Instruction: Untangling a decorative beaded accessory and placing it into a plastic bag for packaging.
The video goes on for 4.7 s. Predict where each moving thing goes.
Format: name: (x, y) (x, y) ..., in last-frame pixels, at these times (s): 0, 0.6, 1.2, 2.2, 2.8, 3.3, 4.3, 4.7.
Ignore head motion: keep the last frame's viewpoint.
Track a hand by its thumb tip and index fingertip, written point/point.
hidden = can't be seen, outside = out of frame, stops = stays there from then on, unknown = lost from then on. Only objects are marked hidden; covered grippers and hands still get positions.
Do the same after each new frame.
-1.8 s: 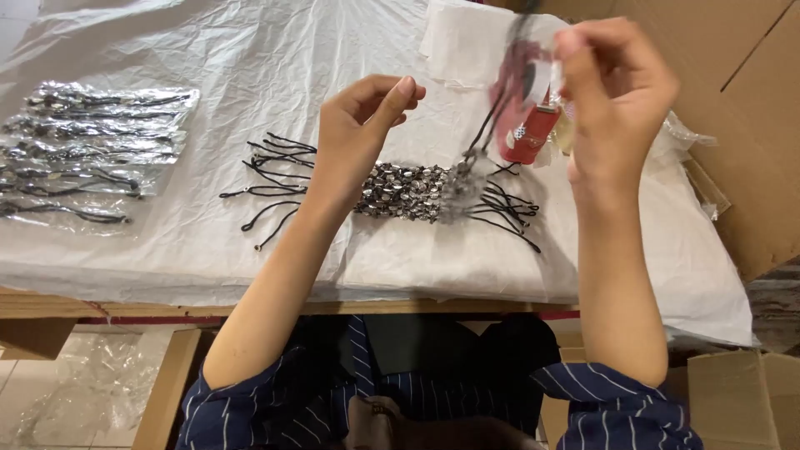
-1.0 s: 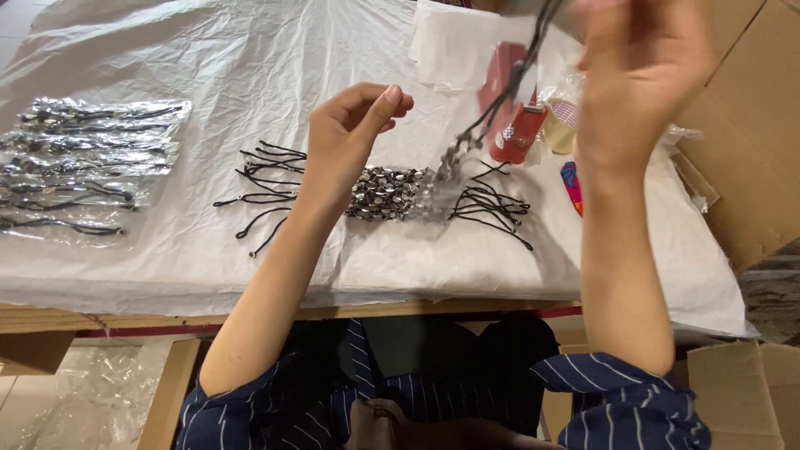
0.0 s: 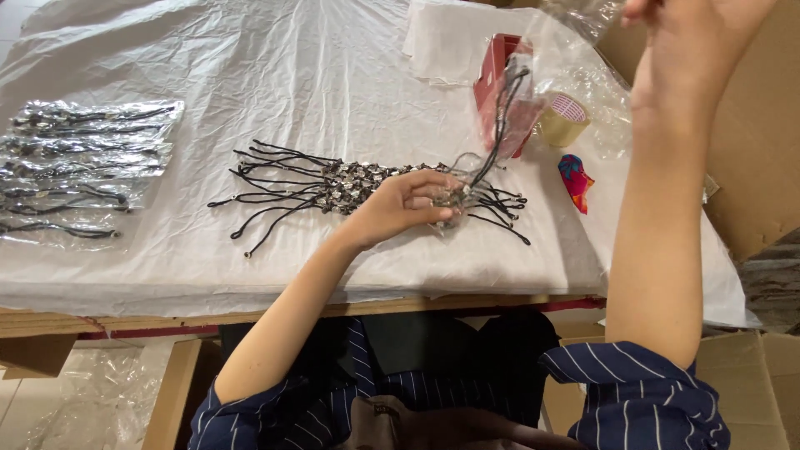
beaded black-cord bracelet in a clear plastic bag: (494, 150) (394, 131) (367, 204) (414, 219) (418, 213) (415, 197) (390, 190) (380, 174)
left hand: (449, 214)/(455, 184) (338, 107)/(301, 82) (378, 126)/(385, 95) (429, 171)/(422, 150) (413, 140)/(412, 140) (412, 119)/(405, 113) (386, 120)/(377, 109) (357, 108)/(344, 98)

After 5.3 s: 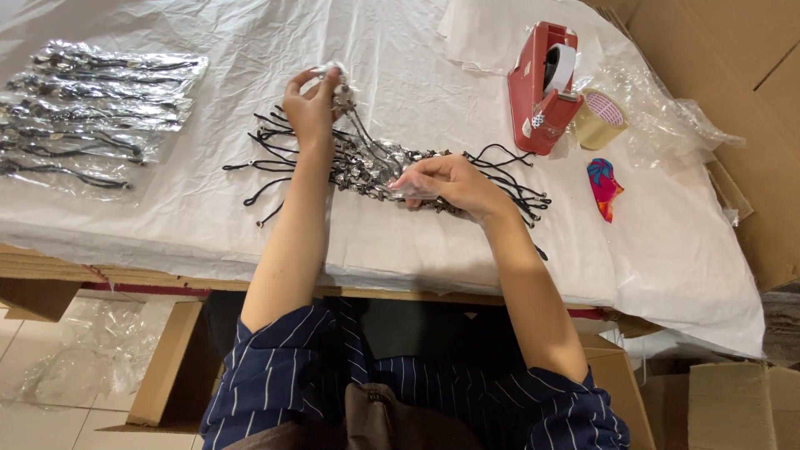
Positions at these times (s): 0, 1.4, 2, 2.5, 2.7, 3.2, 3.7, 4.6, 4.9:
beaded black-cord bracelet in a clear plastic bag: (366, 138) (410, 172) (403, 167) (410, 169) (409, 169) (410, 167) (411, 171) stops
left hand: (335, 71)/(319, 75) (402, 231)/(401, 199) (401, 239)/(401, 200) (404, 239)/(397, 202) (404, 235)/(399, 225) (406, 233)/(406, 230) (406, 242)/(406, 241) (419, 269)/(412, 236) (415, 262)/(414, 233)
right hand: (409, 179)/(395, 188) (425, 227)/(428, 209) (419, 229)/(428, 233) (416, 235)/(433, 222) (416, 238)/(432, 208) (420, 230)/(412, 220) (417, 240)/(415, 236) (418, 260)/(411, 248) (418, 256)/(413, 230)

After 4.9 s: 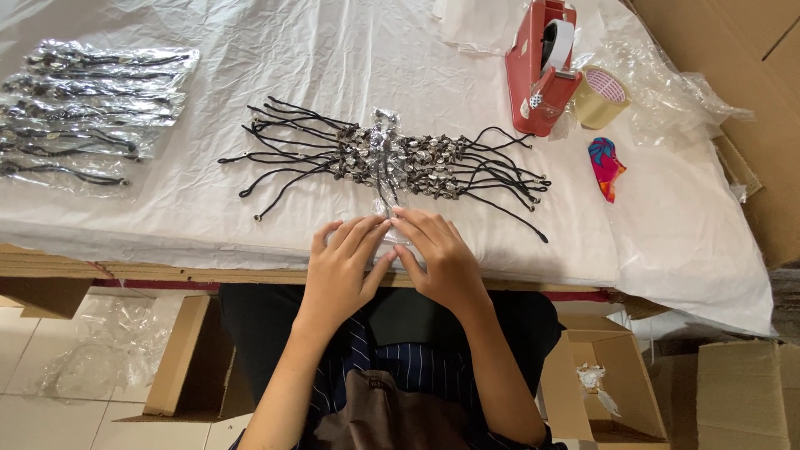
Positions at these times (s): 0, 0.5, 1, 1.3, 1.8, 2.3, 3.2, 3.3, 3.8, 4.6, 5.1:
left hand: (395, 253)/(392, 224) (379, 213)/(383, 207) (378, 227)/(384, 216) (377, 227)/(385, 214) (376, 233)/(388, 223) (378, 231)/(391, 217) (374, 232)/(390, 221) stops
right hand: (397, 247)/(391, 222) (397, 245)/(391, 221) (401, 243)/(394, 225) (402, 242)/(393, 225) (418, 232)/(405, 218) (587, 58)/(585, 74) (567, 66)/(571, 70) (568, 69)/(572, 72) (565, 81)/(564, 89) (567, 76)/(558, 82) (576, 68)/(565, 76)

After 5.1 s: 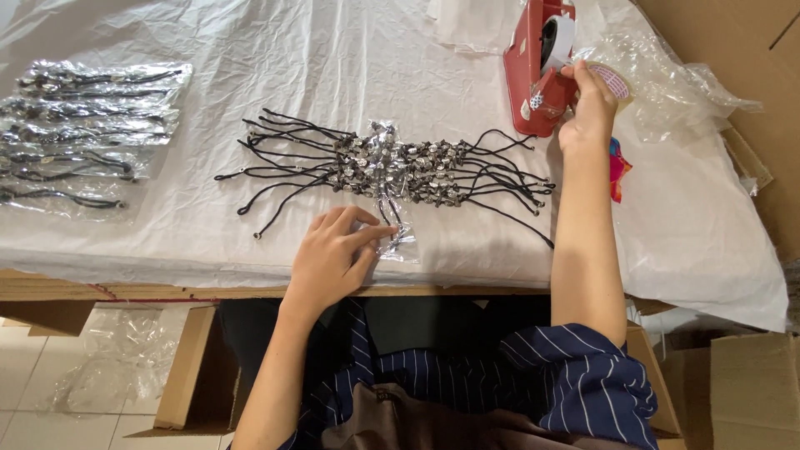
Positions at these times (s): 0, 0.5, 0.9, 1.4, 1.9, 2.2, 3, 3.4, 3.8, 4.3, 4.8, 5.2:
left hand: (373, 242)/(393, 231) (374, 242)/(394, 232) (373, 242)/(393, 235) (373, 243)/(392, 235) (373, 244)/(391, 235) (375, 242)/(393, 232) (384, 233)/(385, 218) (391, 245)/(388, 214) (394, 257)/(394, 228) (402, 286)/(407, 261) (404, 292)/(412, 259) (406, 277)/(412, 257)
right hand: (579, 63)/(567, 72) (576, 73)/(558, 88) (572, 75)/(556, 101) (570, 75)/(550, 95) (565, 81)/(544, 98) (561, 83)/(536, 99) (400, 232)/(379, 184) (397, 227)/(378, 185) (396, 228)/(379, 187) (397, 230)/(381, 187) (397, 229)/(376, 194) (396, 225)/(376, 194)

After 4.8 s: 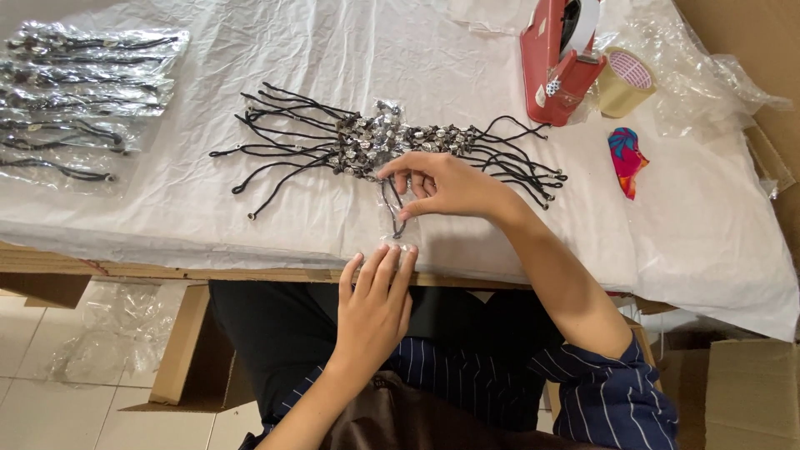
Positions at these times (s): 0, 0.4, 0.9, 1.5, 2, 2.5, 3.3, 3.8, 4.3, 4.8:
left hand: (403, 283)/(412, 249) (405, 268)/(412, 248) (417, 288)/(413, 250) (416, 256)/(412, 248) (407, 235)/(405, 217) (410, 238)/(386, 205) (410, 237)/(391, 197) (408, 238)/(407, 219) (407, 238)/(409, 230) (408, 240)/(411, 230)
right hand: (398, 217)/(378, 179) (397, 213)/(377, 180) (396, 211)/(375, 182) (402, 218)/(375, 187) (408, 223)/(374, 183) (405, 206)/(380, 187) (397, 187)/(383, 173) (400, 208)/(393, 171) (409, 195)/(402, 165) (406, 219)/(396, 179)

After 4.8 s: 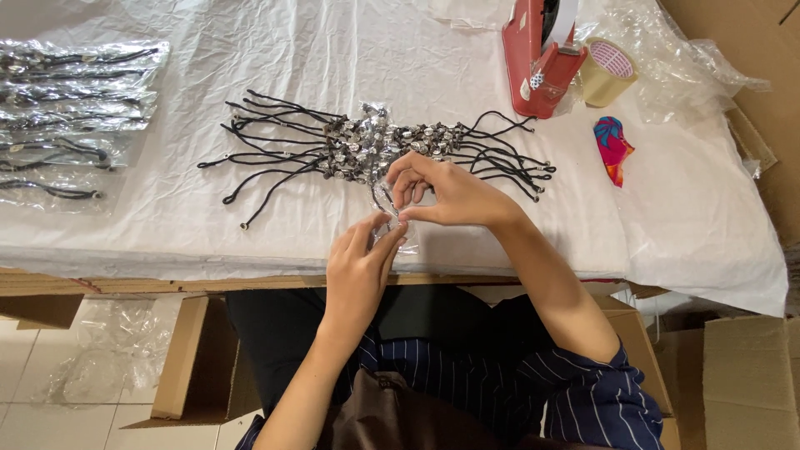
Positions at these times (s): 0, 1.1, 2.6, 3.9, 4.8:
beaded black-cord bracelet in a clear plastic bag: (380, 176) (380, 175) (380, 176) (378, 175) (399, 207)
left hand: (402, 240)/(405, 229) (403, 237)/(404, 229) (400, 236)/(403, 228) (402, 237)/(404, 230) (407, 275)/(419, 264)
right hand: (400, 219)/(388, 179) (396, 193)/(399, 192) (386, 212)/(401, 199) (384, 202)/(394, 168) (430, 180)/(381, 157)

